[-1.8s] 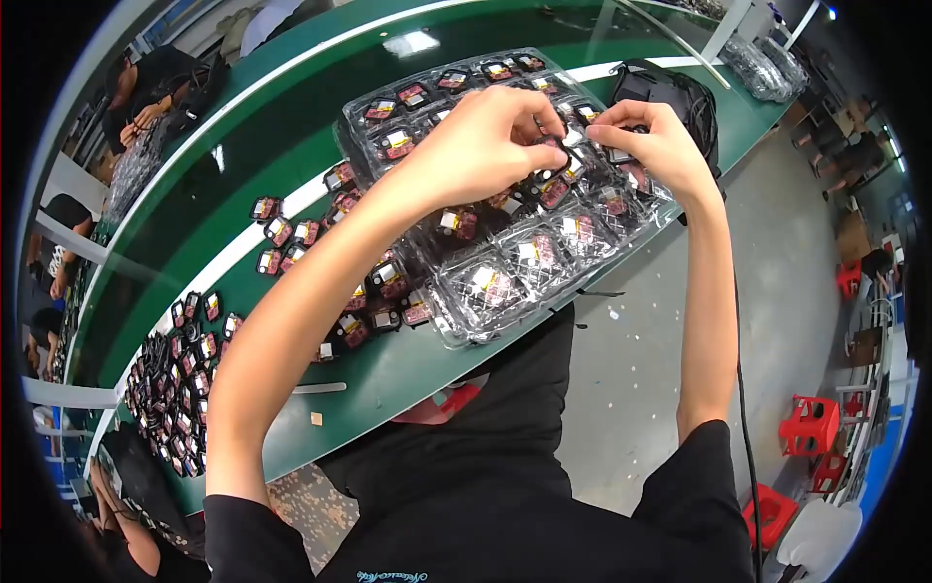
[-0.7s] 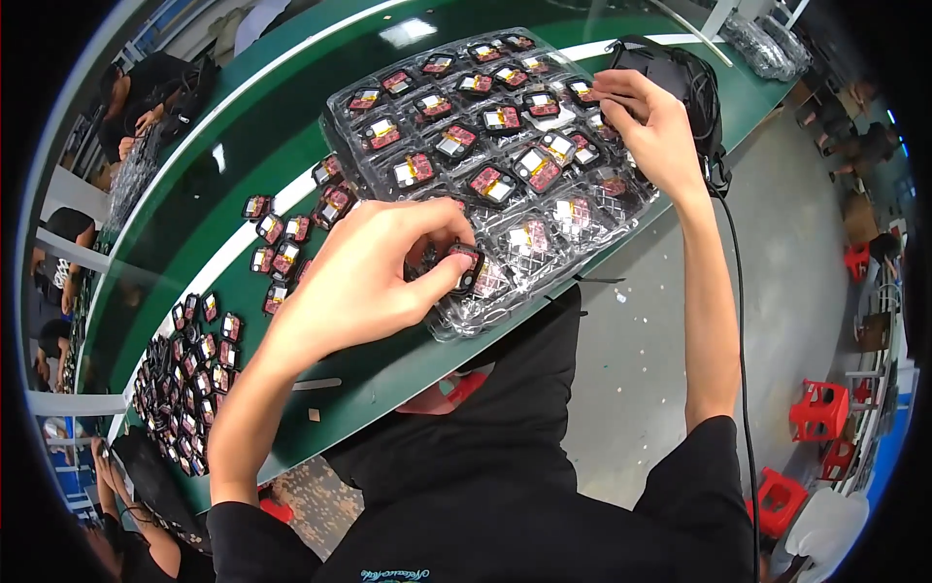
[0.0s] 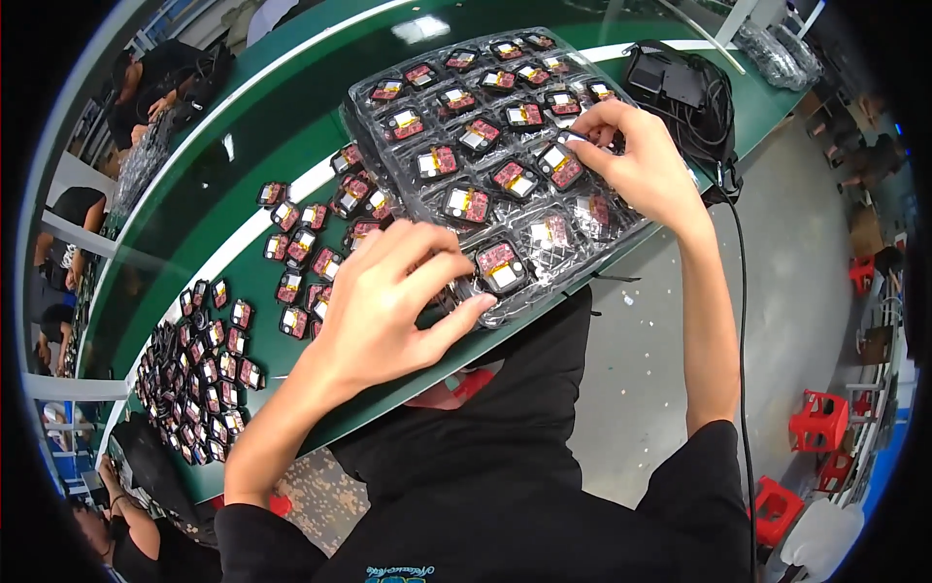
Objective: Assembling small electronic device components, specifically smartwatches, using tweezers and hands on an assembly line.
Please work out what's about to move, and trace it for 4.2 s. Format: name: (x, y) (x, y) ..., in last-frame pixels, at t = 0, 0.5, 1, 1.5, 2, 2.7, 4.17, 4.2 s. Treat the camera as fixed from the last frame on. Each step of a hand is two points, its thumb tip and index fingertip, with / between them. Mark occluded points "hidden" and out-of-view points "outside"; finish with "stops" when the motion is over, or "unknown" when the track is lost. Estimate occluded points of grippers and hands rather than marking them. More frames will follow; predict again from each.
clear plastic tray of watch modules: (502, 163) (502, 163) (502, 163) (502, 163) (502, 163) (502, 163) (490, 153) (485, 152)
black smartwatch module with red board: (580, 143) (629, 127) stops
handful of smartwatch modules: hidden (352, 159) (350, 163) (320, 175) (518, 147) (574, 223) (555, 217) (555, 217)
left hand: (467, 300)/(462, 270) (326, 224)/(305, 189) (370, 178)/(351, 148) (331, 173)/(326, 161) (512, 147)/(515, 123) (556, 243)/(566, 217) (329, 220)/(320, 175) (331, 229)/(321, 186)
right hand: (575, 146)/(582, 131) (675, 166)/(669, 156) (654, 149)/(653, 137) (637, 151)/(635, 143) (521, 157)/(513, 115) (602, 203)/(598, 182) (510, 322)/(504, 302) (504, 321)/(497, 301)

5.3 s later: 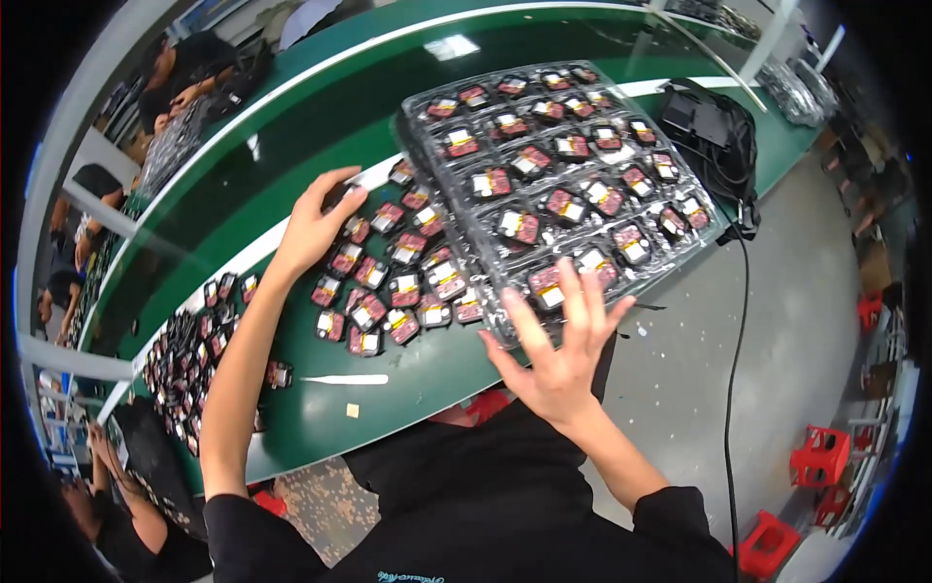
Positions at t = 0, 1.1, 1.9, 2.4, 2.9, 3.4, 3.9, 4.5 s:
metal tweezers: (349, 379) (349, 379) (349, 379) (349, 379) (338, 381) (374, 330) (373, 342) (393, 374)
clear plastic tray of watch modules: (561, 175) (550, 165) (536, 174) stops
black smartwatch module with red board: hidden hidden hidden (284, 374) (284, 374) (284, 374) (344, 372) (352, 382)
left hand: (361, 194)/(358, 176) (405, 210)/(396, 172) (366, 211)/(361, 181) (279, 304)/(270, 279) (265, 304)/(253, 277) (287, 307)/(278, 271) (344, 396)/(345, 351) (350, 412)/(347, 362)
right hand: (491, 330)/(504, 295) (519, 313)/(527, 258) (398, 357)/(367, 326) (380, 345)/(350, 323) (357, 387)/(350, 375) (379, 350)/(377, 333) (383, 358)/(376, 338) (394, 379)/(383, 367)

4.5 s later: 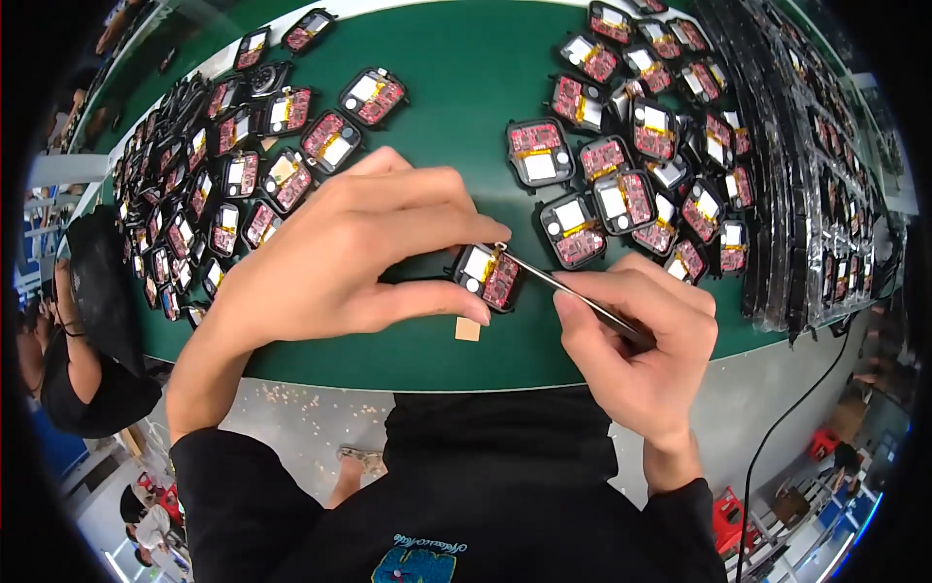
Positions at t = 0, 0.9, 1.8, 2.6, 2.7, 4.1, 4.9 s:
metal tweezers: (571, 294) (543, 276) (558, 289) (544, 286) (544, 286) (607, 284) (597, 356)
black smartwatch module with red board: (486, 275) (483, 270) (475, 281) (474, 283) (474, 283) (419, 260) (436, 95)
left hand: (457, 323)/(491, 237) (460, 328)/(481, 229) (444, 340)/(477, 242) (443, 337)/(474, 245) (443, 336)/(473, 244) (435, 310)/(436, 226) (468, 142)/(470, 51)
right hand: (566, 300)/(565, 277) (561, 301)/(556, 262) (563, 304)/(554, 275) (560, 306)/(548, 279) (560, 305)/(548, 279) (560, 301)/(577, 270) (549, 345)/(543, 315)

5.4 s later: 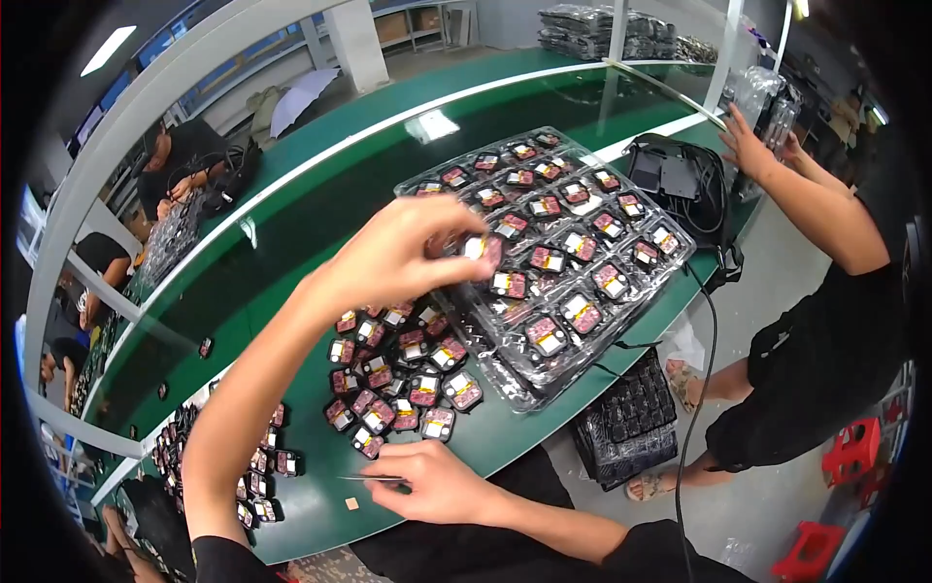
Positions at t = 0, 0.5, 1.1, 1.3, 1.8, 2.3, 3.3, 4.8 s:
metal tweezers: (376, 478) (371, 482) (386, 479) (389, 479) (401, 456) (402, 461) (394, 470) (396, 471)
black smartwatch module with red board: (479, 251) (553, 157) hidden hidden hidden hidden hidden hidden
black smartwatch module with red board: (205, 347) (205, 347) (205, 347) (205, 343) (331, 464) (362, 480) (367, 480) (356, 480)
left hand: (481, 272)/(480, 231) (559, 161)/(563, 146) (239, 297)/(235, 288) (226, 341)/(218, 330) (341, 483)/(346, 449) (356, 506)/(348, 461) (357, 514)/(348, 460) (352, 515)/(347, 464)
right hand: (369, 488)/(362, 476) (369, 489)/(366, 481) (380, 487)/(372, 473) (381, 488)/(373, 474) (395, 464)/(382, 445) (397, 468)/(383, 448) (400, 473)/(383, 464) (399, 477)/(382, 464)

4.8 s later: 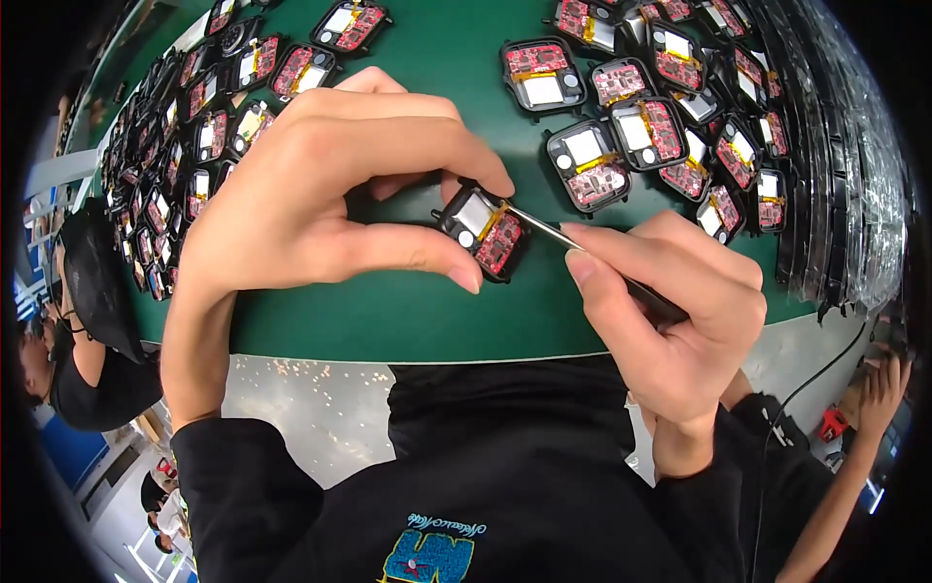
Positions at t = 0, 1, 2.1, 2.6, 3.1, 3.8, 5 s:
metal tweezers: (580, 249) (588, 264) (595, 250) (507, 241) (471, 224) (499, 244) (499, 244)
black smartwatch module with red board: (484, 230) (486, 237) outside hidden hidden hidden hidden
handful of smartwatch modules: hidden hidden hidden hidden (549, 78) (549, 78) (573, 13)
left hand: (441, 306)/(480, 187) (446, 301)/(486, 200) (513, 22)/outside unknown
right hand: (587, 267)/(576, 228) (584, 272)/(583, 241) (583, 253)/(599, 208) (523, 264)/(522, 239) (511, 262)/(508, 230) (508, 136)/outside outside

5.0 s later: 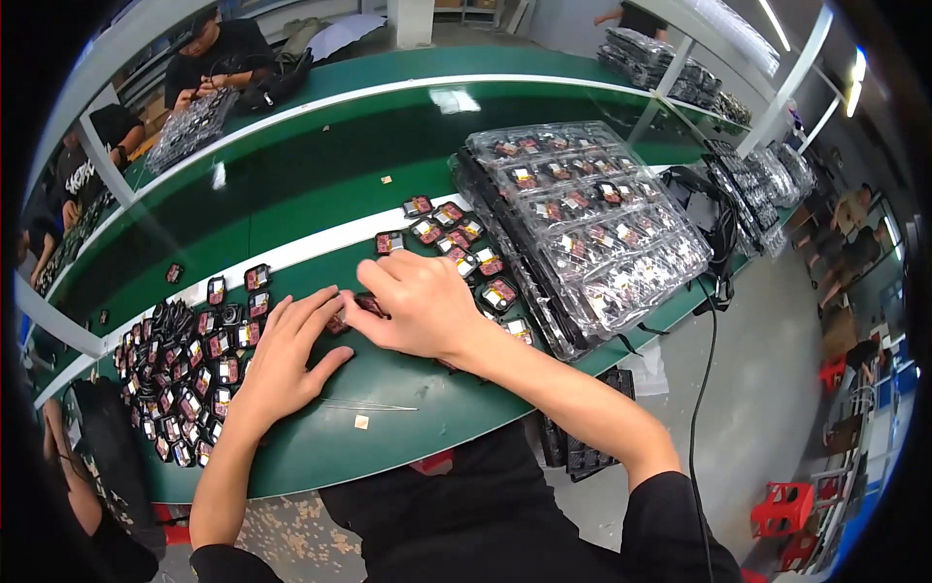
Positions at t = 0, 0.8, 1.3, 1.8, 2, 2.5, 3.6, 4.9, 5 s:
handful of smartwatch modules: (367, 305) (551, 120) (545, 138) (564, 141) (571, 153) (577, 151) (584, 146) hidden hidden
handful of smartwatch modules: (335, 321) (419, 266) (499, 144) (536, 159) (537, 159) (515, 127) (554, 162) hidden hidden
black smartwatch module with red board: (173, 273) (173, 273) (173, 273) (173, 273) (173, 273) (173, 273) (173, 273) (236, 238) (244, 234)
left hand: (345, 355)/(340, 301) (421, 281)/(441, 241) (508, 151)/(503, 132) (557, 174)/(546, 146) (552, 177)/(544, 150) (533, 142)/(515, 122) (567, 172)/(559, 154) (240, 242)/(241, 220) (251, 238)/(252, 212)
right hand: (349, 295)/(379, 292) (537, 122)/(551, 124) (540, 125)/(555, 131) (551, 115)/(563, 119) (559, 107)/(571, 113) (577, 152)/(590, 149) (607, 129)/(601, 123) (398, 336)/(411, 268) (408, 322)/(420, 274)

